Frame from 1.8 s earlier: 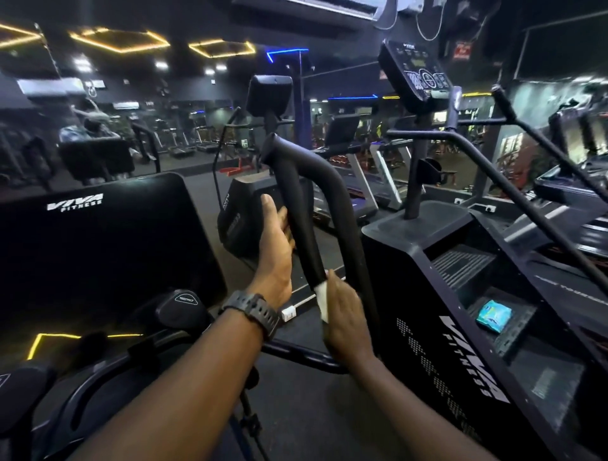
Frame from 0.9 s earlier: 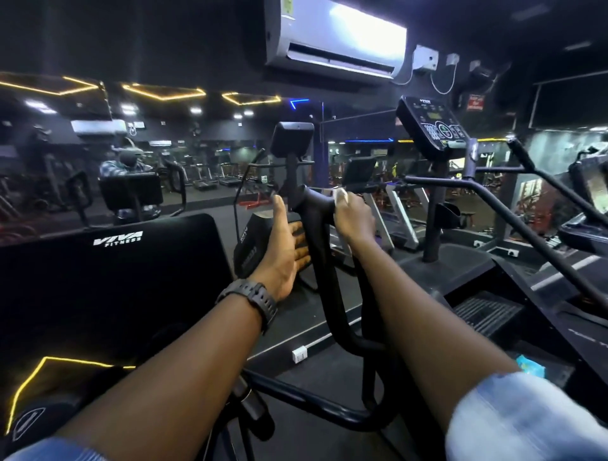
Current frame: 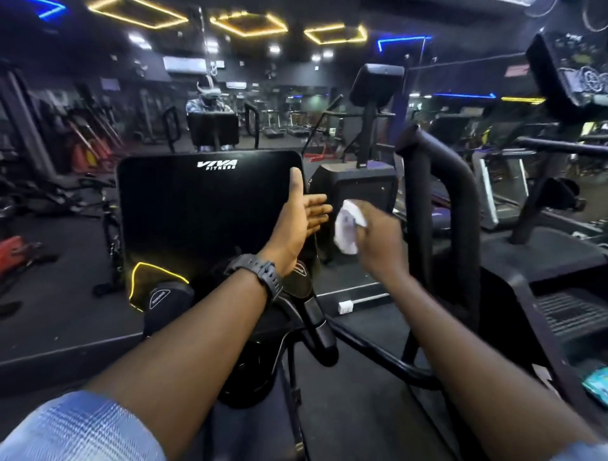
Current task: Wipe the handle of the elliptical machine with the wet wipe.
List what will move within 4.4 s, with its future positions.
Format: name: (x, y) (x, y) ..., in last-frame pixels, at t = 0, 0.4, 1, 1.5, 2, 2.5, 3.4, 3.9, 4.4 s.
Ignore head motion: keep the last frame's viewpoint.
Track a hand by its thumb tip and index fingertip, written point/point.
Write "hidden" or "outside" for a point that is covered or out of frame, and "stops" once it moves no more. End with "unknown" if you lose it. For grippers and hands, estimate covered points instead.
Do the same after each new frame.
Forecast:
white wet wipe: (348, 226) (294, 301) (278, 267) (285, 262) (312, 324) (319, 315) (316, 329) (307, 310) (318, 329)
left hand: (293, 170)/(330, 198) (276, 233)/(304, 252) (256, 232)/(282, 240) (256, 229)/(293, 244) (270, 259)/(292, 247) (274, 263)/(292, 249) (285, 262)/(288, 248) (286, 269)/(287, 250) (296, 305)/(300, 291)
right hand: (355, 217)/(346, 205) (308, 314)/(303, 275) (273, 274)/(293, 245) (286, 300)/(288, 267) (305, 327)/(331, 293) (308, 316)/(332, 290) (301, 335)/(333, 307) (284, 306)/(304, 281) (299, 321)/(318, 307)

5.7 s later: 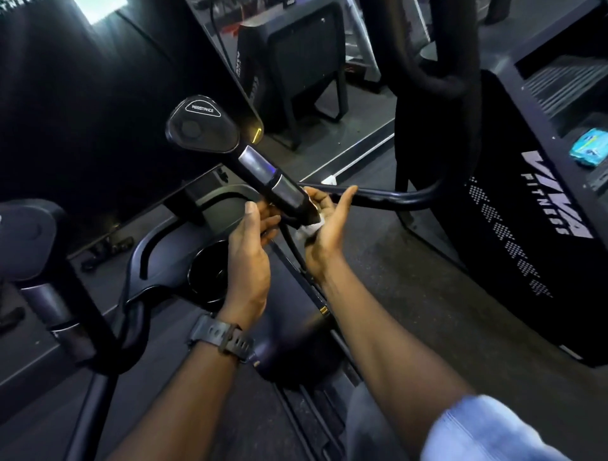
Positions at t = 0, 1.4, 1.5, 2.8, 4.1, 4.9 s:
white wet wipe: (311, 228) (278, 184) (277, 187) (175, 144) (268, 188) (260, 195)
left hand: (248, 203)/(275, 196) (248, 189)/(254, 178) (243, 191)/(249, 183) (213, 228)/(241, 238) (202, 229)/(241, 234) (189, 227)/(231, 230)
right hand: (349, 188)/(303, 196) (242, 128)/(252, 160) (253, 150)/(262, 185) (173, 150)/(158, 132) (286, 233)/(277, 218) (262, 209)/(271, 190)

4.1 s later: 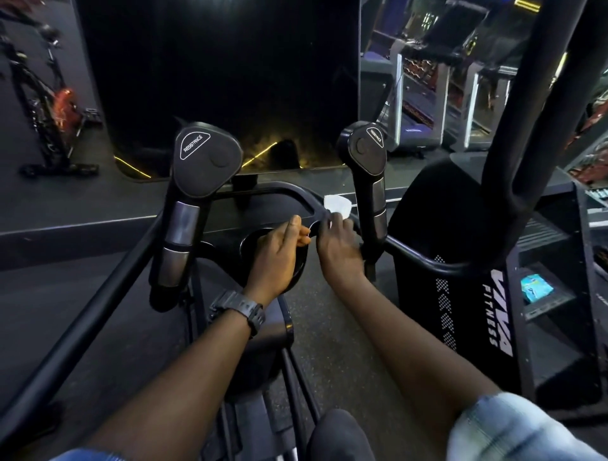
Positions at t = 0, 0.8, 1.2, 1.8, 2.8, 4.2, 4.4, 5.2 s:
white wet wipe: (337, 206) (323, 207) (303, 218) (275, 213) (267, 215) (220, 225) (189, 223) (232, 204)
left hand: (293, 217)/(310, 234) (283, 209)/(304, 227) (266, 205)/(268, 226) (260, 204)/(267, 223) (261, 200)/(242, 190) (241, 252)/(194, 227) (243, 249)/(203, 229) (247, 249)/(190, 225)
right hand: (333, 250)/(331, 233) (321, 220)/(332, 208) (292, 228)/(302, 206) (268, 215)/(280, 197) (266, 216)/(271, 196) (227, 223)/(234, 229) (198, 226)/(203, 232) (234, 206)/(242, 210)

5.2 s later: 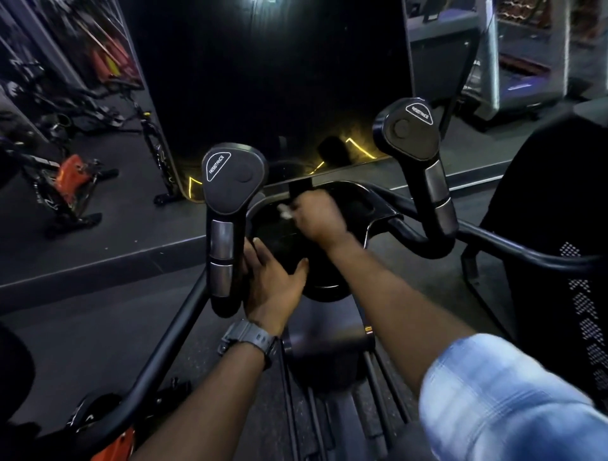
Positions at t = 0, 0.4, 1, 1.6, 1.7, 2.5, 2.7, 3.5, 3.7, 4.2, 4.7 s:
white wet wipe: (286, 211) (306, 198) (339, 180) (275, 201) (258, 204) (309, 241) (302, 254) (338, 244) (365, 216) (360, 241) (367, 273)
left hand: (301, 255)/(249, 236) (305, 253)/(269, 229) (308, 246)/(283, 227) (302, 251)/(250, 234) (301, 253)/(245, 234) (285, 263)/(242, 240) (273, 266)/(252, 246) (297, 256)/(292, 237) (296, 258)/(295, 239) (300, 266)/(297, 245) (296, 263)/(308, 256)
right hand: (287, 213)/(296, 216) (311, 204)/(310, 202) (351, 183)/(352, 188) (281, 201)/(280, 200) (264, 205)/(265, 205) (315, 246)/(311, 243) (310, 256)/(302, 258) (353, 235)/(349, 230) (372, 219)/(369, 219) (362, 241)/(354, 243) (356, 281)/(364, 262)

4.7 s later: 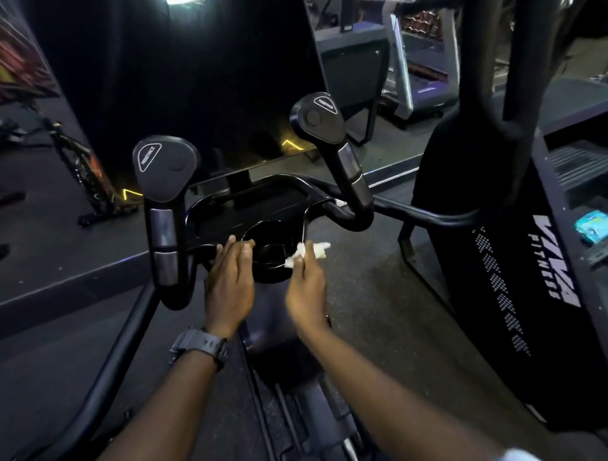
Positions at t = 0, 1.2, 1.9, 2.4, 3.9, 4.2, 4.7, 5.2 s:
white wet wipe: (309, 252) (272, 258) (289, 215) (246, 222) (142, 123) (133, 155) (101, 175) (133, 201)
left hand: (242, 249)/(254, 243) (230, 258)/(223, 246) (229, 253)/(228, 242) (237, 256)/(220, 233) (72, 189)/(108, 182) (40, 183)/(110, 174) (33, 190)/(105, 178) (27, 221)/(87, 205)
right hand: (299, 259)/(305, 243) (279, 270)/(275, 256) (297, 232)/(287, 218) (257, 234)/(242, 220) (163, 158)/(138, 128) (186, 214)/(138, 179) (157, 226)/(121, 192) (144, 241)/(157, 225)

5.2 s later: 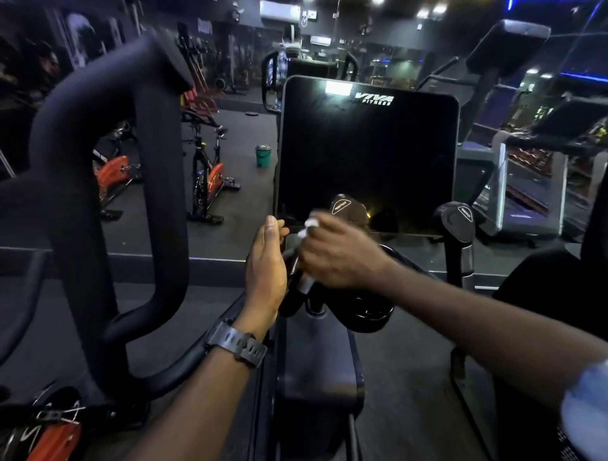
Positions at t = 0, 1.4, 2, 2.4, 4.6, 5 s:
white wet wipe: (308, 227) (305, 301) (303, 307) (297, 313) hidden hidden
left hand: (266, 218)/(286, 220) (265, 232)/(295, 239) (273, 245)/(300, 254) (286, 252)/(307, 262) (266, 267)/(295, 277) (267, 264)/(292, 276)
right hand: (305, 256)/(311, 248) (334, 263)/(291, 265) (355, 260)/(328, 251) (300, 316)/(327, 270) unknown

